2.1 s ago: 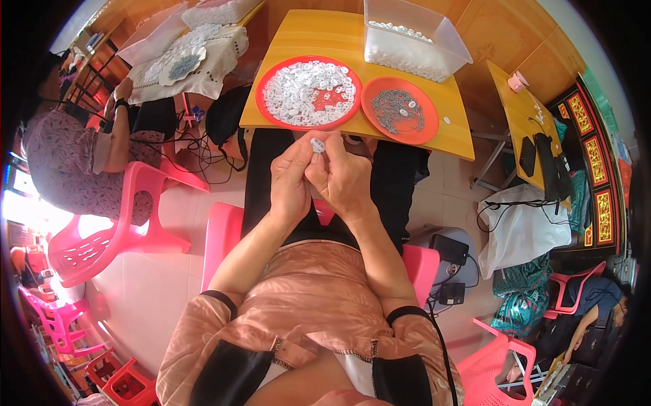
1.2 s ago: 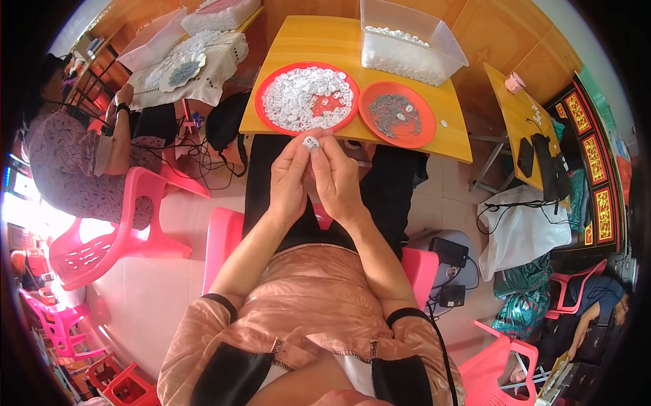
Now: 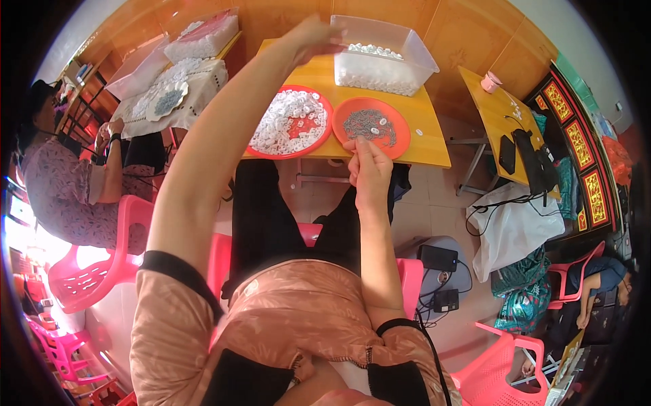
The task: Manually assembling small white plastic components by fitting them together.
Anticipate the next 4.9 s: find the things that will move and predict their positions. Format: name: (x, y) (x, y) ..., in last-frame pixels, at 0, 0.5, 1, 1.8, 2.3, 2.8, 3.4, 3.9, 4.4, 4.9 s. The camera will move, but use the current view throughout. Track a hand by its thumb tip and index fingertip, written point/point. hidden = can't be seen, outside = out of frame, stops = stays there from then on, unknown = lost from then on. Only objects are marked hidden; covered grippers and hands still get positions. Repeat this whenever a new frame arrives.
small white plastic part: hidden hidden hidden (313, 182) (316, 183) (316, 184) (312, 182) (314, 182) (306, 175) (303, 172)
left hand: (351, 32)/(348, 37) (301, 121)/(302, 115) (305, 125)/(302, 121) (310, 180)/(315, 180) (313, 182)/(319, 182) (314, 182)/(316, 184) (310, 181)/(313, 182) (312, 181)/(315, 182) (302, 173)/(305, 173) (303, 174)/(306, 169)
right hand: (365, 138)/(349, 148) (372, 137)/(357, 145) (411, 140)/(411, 143) (393, 144)/(398, 144) (393, 147)/(390, 147) (389, 141)/(392, 142) (388, 147)/(391, 145) (387, 147)/(391, 148) (333, 159)/(336, 161) (310, 167)/(313, 168)

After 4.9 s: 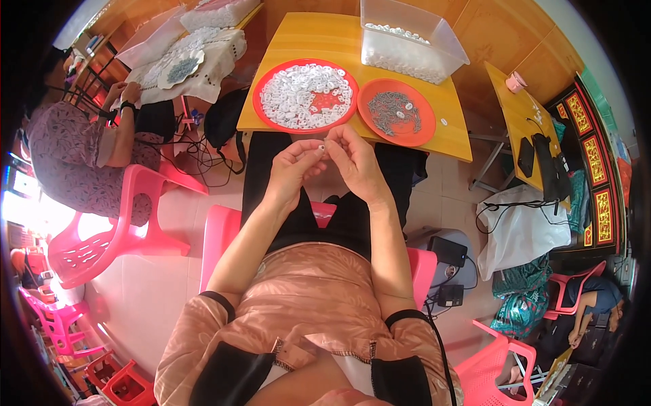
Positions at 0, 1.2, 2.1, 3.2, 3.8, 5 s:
small white plastic part: (321, 148) (316, 147) (316, 148) (318, 147) (306, 139) hidden
left hand: (321, 151)/(324, 146) (314, 145)/(318, 142) (315, 146)/(318, 141) (317, 147)/(320, 142) (304, 140)/(307, 134) unknown
right hand: (330, 144)/(333, 145) (330, 151)/(336, 149) (331, 152)/(337, 149) (329, 151)/(334, 147) (341, 142)/(342, 140) (397, 126)/(404, 130)

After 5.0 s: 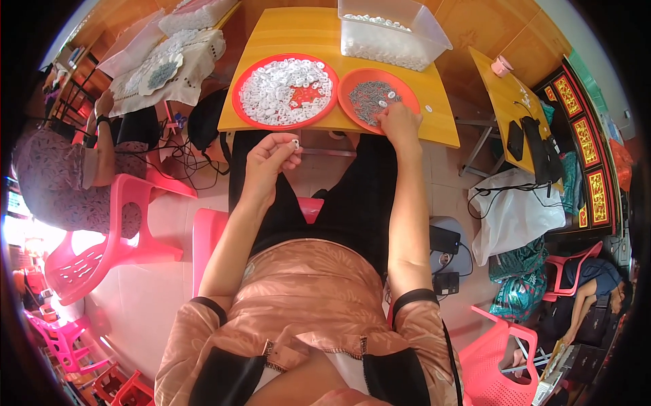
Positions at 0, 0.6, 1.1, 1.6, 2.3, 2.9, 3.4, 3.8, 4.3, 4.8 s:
tiny metal pin: hidden hidden (308, 131) (294, 137) (295, 135) (296, 136) (294, 138) hidden hidden hidden
right hand: (381, 115)/(387, 118) (353, 105)/(355, 104) (319, 133)/(314, 127) (307, 139)/(303, 133) (304, 137)/(303, 129) (303, 139)/(304, 129) (301, 140)/(308, 138) (308, 132)/(306, 124) (306, 137)/(305, 138) (305, 137)/(305, 136)

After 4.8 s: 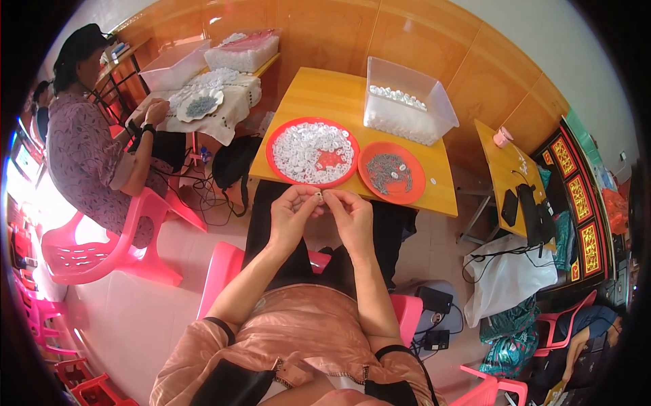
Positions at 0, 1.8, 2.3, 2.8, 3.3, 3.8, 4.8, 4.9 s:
small white plastic part: (318, 195) (315, 192) (316, 192) (321, 192) (282, 172) hidden hidden hidden
left hand: (318, 197)/(319, 192) (315, 192)/(317, 188) (316, 191)/(318, 188) (320, 192)/(322, 189) (279, 173)/(281, 168) unknown
right hand: (329, 197)/(328, 196) (346, 394)/(329, 383) (359, 395)/(331, 393) outside outside/(270, 402) (313, 168)/(316, 164) stops

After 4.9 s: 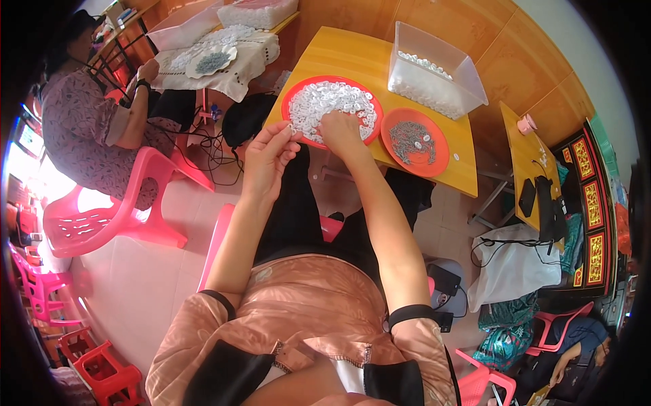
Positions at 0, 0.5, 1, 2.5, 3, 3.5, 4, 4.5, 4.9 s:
small white plastic part: hidden (298, 129) (324, 148) (333, 157) (334, 157) (335, 157) (338, 157) (340, 159) (332, 172)
small white plastic part: hidden hidden (335, 154) (348, 155) (345, 156) (345, 154) (345, 154) (343, 157) (336, 167)
right hand: (327, 126)/(330, 127) (337, 116)/(337, 118) (344, 153)/(334, 144) (356, 159)/(351, 146) (352, 161)/(349, 149) (352, 160)/(350, 149) (353, 160)/(352, 150) (352, 165)/(350, 155) (351, 171)/(362, 164)

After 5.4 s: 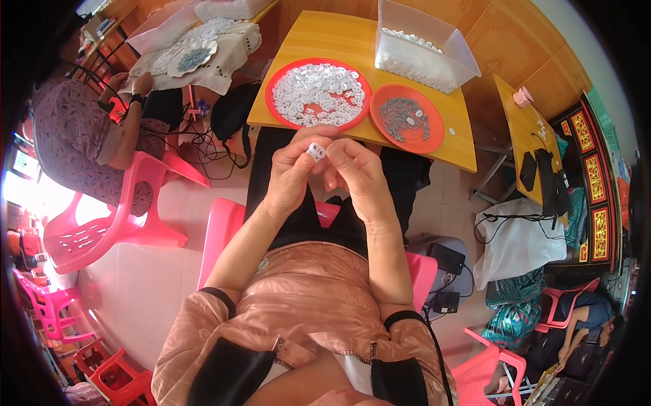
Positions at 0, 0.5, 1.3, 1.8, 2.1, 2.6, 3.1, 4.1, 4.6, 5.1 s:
small white plastic part: hidden hidden hidden hidden hidden hidden hidden hidden (348, 109) (313, 154)
left hand: (312, 156)/(331, 142) (314, 148)/(335, 139) (314, 149)/(340, 146) (306, 144)/(329, 135) (313, 147)/(335, 138) (319, 139)/(335, 135) (364, 72)/(362, 87) (346, 104)/(342, 101) (349, 116)/(346, 120) (312, 152)/(308, 156)
right hand: (331, 151)/(329, 156) (325, 155)/(320, 153) (316, 164)/(329, 161) (320, 158)/(324, 152) (333, 150)/(322, 164) (345, 147)/(337, 155) (394, 137)/(381, 143) (446, 129)/(435, 135) (419, 132)/(421, 131) (416, 131)/(418, 132)

